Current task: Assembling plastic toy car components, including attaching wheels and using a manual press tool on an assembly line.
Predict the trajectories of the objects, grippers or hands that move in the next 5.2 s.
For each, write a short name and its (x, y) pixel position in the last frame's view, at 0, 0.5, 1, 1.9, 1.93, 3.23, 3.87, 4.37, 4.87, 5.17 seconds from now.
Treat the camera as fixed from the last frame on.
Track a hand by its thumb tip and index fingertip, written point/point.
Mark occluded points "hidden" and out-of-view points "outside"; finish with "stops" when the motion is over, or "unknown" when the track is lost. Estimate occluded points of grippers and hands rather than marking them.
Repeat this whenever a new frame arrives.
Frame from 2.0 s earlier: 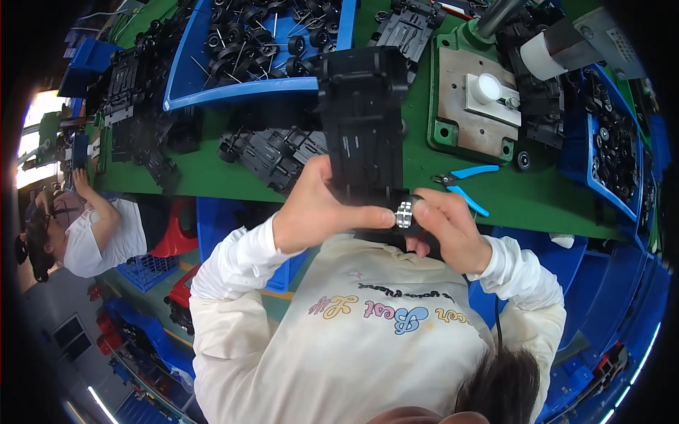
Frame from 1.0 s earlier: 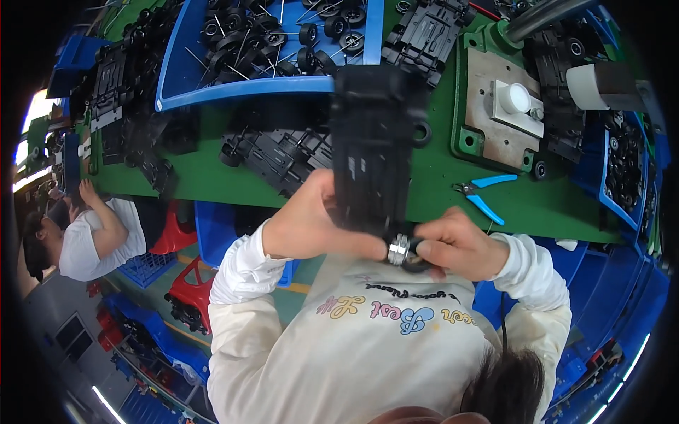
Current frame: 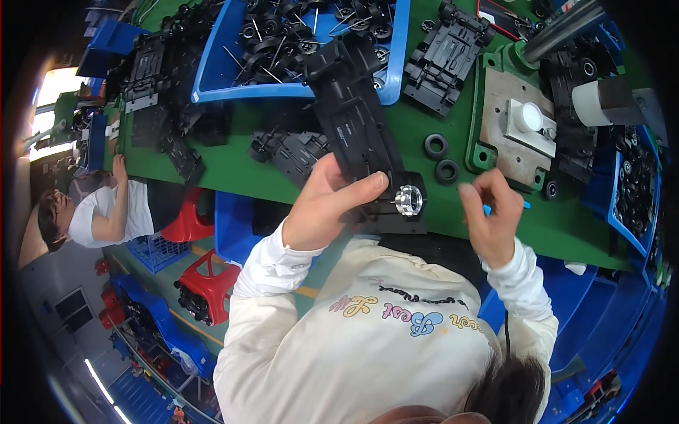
black toy car chassis: (359, 138) (395, 159) (429, 170) (325, 190) (330, 193) (333, 235) (336, 239) (335, 239) (336, 242) (336, 233)
blue-handled cutting pliers: (499, 208) (499, 208) (499, 208) (488, 202) (488, 206) (477, 241) (480, 241) (483, 241) (481, 243) (481, 236)
left hand: (381, 179)/(389, 159) (413, 201)/(407, 181) (431, 220)/(443, 169) (370, 246)/(363, 172) (373, 250)/(372, 181) (397, 282)/(397, 238) (401, 280)/(398, 237) (403, 282)/(397, 238) (403, 282)/(399, 241) (403, 277)/(398, 233)
right hand: (454, 189)/(471, 191) (410, 261)/(453, 223) (497, 202)/(483, 185) (477, 221)/(494, 207) (479, 219)/(495, 207) (475, 280)/(505, 265) (478, 280)/(507, 269) (481, 278)/(509, 266) (482, 280)/(508, 268) (483, 272)/(508, 261)

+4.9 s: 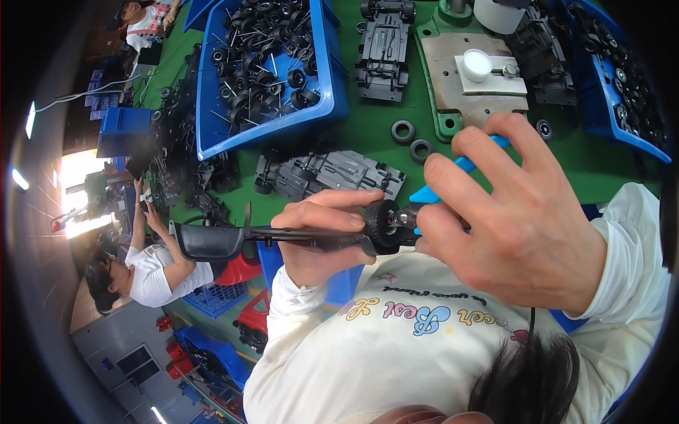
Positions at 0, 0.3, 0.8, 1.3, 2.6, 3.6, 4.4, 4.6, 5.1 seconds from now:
black toy car chassis: (300, 235) (298, 228) (314, 219) (315, 222) (292, 235) (298, 217) (282, 217) (281, 226) (290, 252)
blue-handled cutting pliers: (437, 204) (434, 197) (443, 198) (443, 195) (418, 194) (424, 188) (441, 189) (440, 209) (432, 223)
left hand: (378, 263)/(355, 223) (376, 257)/(352, 216) (385, 248)/(383, 194) (390, 247)/(386, 196) (376, 261)/(358, 203) (379, 243)/(362, 192) (357, 251)/(342, 194) (363, 256)/(347, 201) (376, 261)/(356, 218)
right hand: (455, 242)/(471, 221) (452, 234)/(469, 213) (451, 235)/(473, 206) (460, 220)/(485, 204) (445, 234)/(461, 209) (453, 202)/(477, 201) (451, 225)/(467, 191) (444, 241)/(464, 209) (430, 242)/(456, 229)

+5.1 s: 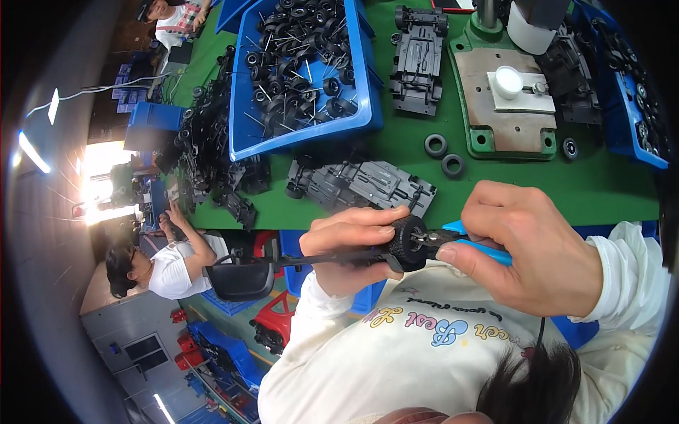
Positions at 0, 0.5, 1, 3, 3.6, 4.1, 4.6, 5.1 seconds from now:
black toy car chassis: (324, 259) (330, 278) (330, 286) (354, 208) (360, 204) (362, 205) (363, 202) (369, 202)
blue-handled cutting pliers: (463, 240) (465, 242) (474, 264) (449, 226) (445, 224) (440, 225) (468, 203) (473, 207)
left hand: (406, 272)/(391, 230) (411, 271)/(395, 230) (403, 267)/(392, 239) (364, 264)/(404, 212) (370, 256)/(410, 213) (374, 254)/(409, 213) (383, 251)/(411, 205) (389, 248)/(415, 206)
right hand: (460, 257)/(485, 246) (451, 257)/(487, 249) (451, 236)/(484, 287) (468, 265)/(485, 241) (471, 252)/(486, 233) (474, 254)/(488, 236) (478, 249)/(488, 233) (484, 235)/(497, 222)

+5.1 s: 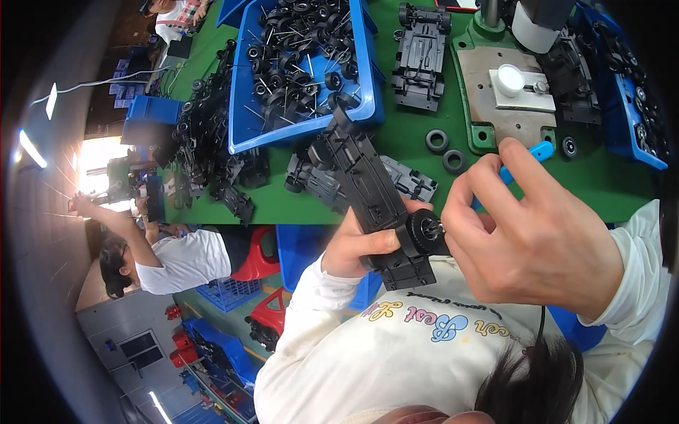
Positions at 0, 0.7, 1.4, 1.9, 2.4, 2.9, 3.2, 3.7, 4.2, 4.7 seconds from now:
black toy car chassis: (371, 194) (382, 200) (370, 196) (348, 206) (338, 206) (339, 207) (342, 205) (345, 206) (320, 196) (356, 173)
blue-handled cutting pliers: (477, 199) (475, 213) (466, 209) (463, 212) (473, 202) (475, 202) (475, 206) (481, 210) (486, 194) (498, 188)
left hand: (393, 240)/(417, 199) (401, 237)/(424, 205) (386, 245)/(413, 204) (398, 259)/(400, 205) (396, 266)/(399, 207) (397, 268)/(399, 212) (397, 266)/(401, 214) (407, 260)/(407, 210) (391, 233)/(386, 184) (409, 211)/(407, 165)
right hand: (488, 228)/(501, 215) (504, 233)/(517, 227) (487, 246)/(501, 229) (482, 251)/(504, 236) (485, 241)/(499, 233) (482, 243)/(493, 231) (482, 241)/(492, 230) (493, 239)/(500, 223) (492, 223)/(513, 197) (501, 195)/(509, 184)

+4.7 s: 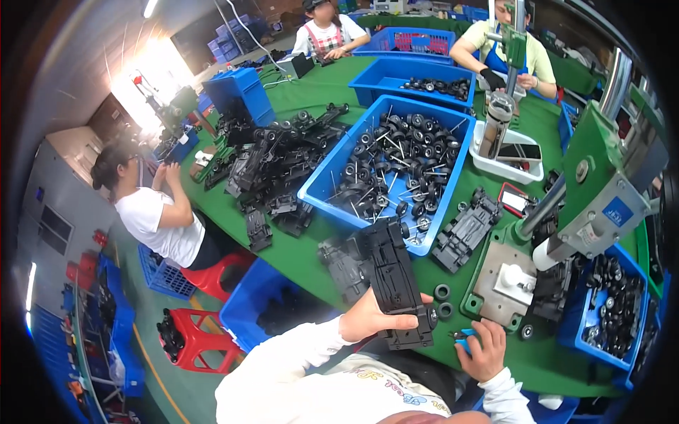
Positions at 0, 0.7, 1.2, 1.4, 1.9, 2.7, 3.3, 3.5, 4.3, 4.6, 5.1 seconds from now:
black toy car chassis: (395, 284) (464, 327) (460, 329) stops
blue-handled cutting pliers: (465, 339) (461, 348) (458, 357) stops
left hand: (416, 325)/(426, 297) (445, 361)/(455, 335) (440, 360)/(452, 333) (439, 362)/(452, 335) (437, 363)/(450, 336) (436, 364)/(451, 336) (437, 363)/(450, 336) (439, 363)/(449, 337) (440, 363)/(453, 338) (441, 363)/(454, 334) (436, 371)/(455, 332)
right hand: (462, 346)/(472, 341) (444, 352)/(455, 329) (436, 353)/(446, 332) (435, 354)/(445, 333) (435, 356)/(445, 335) (435, 356)/(445, 336) (436, 355)/(447, 334) (438, 355)/(452, 333) (440, 354)/(451, 334) (435, 352)/(449, 331) (442, 353)/(451, 335)

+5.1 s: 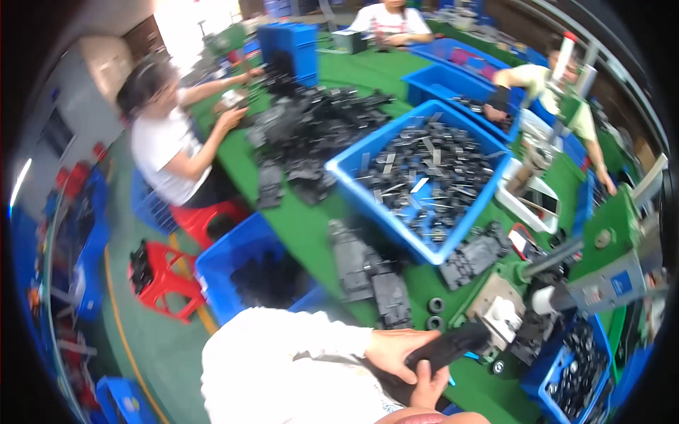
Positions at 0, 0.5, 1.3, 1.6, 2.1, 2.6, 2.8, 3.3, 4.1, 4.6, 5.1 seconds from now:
black toy car chassis: (446, 348) (458, 358) (456, 359) (457, 353) (456, 352) (458, 335) (460, 328) (456, 347) (454, 346) (448, 339) (455, 344)
left hand: (416, 380)/(444, 347) (418, 376)/(439, 351) (419, 376)/(439, 352) (419, 373)/(437, 348) (419, 370)/(444, 342) (420, 357)/(435, 341) (416, 354)/(432, 337) (427, 352)/(438, 336) (421, 350)/(428, 339) (414, 360)/(437, 338) (409, 369)/(433, 345)
right hand: (422, 364)/(433, 349) (438, 365)/(444, 353) (439, 370)/(448, 354) (421, 375)/(441, 353) (431, 375)/(446, 353) (462, 360)/(457, 342) (466, 370)/(476, 350) (460, 374)/(447, 350) (443, 386)/(444, 347) (448, 375)/(440, 345) (451, 370)/(429, 352)

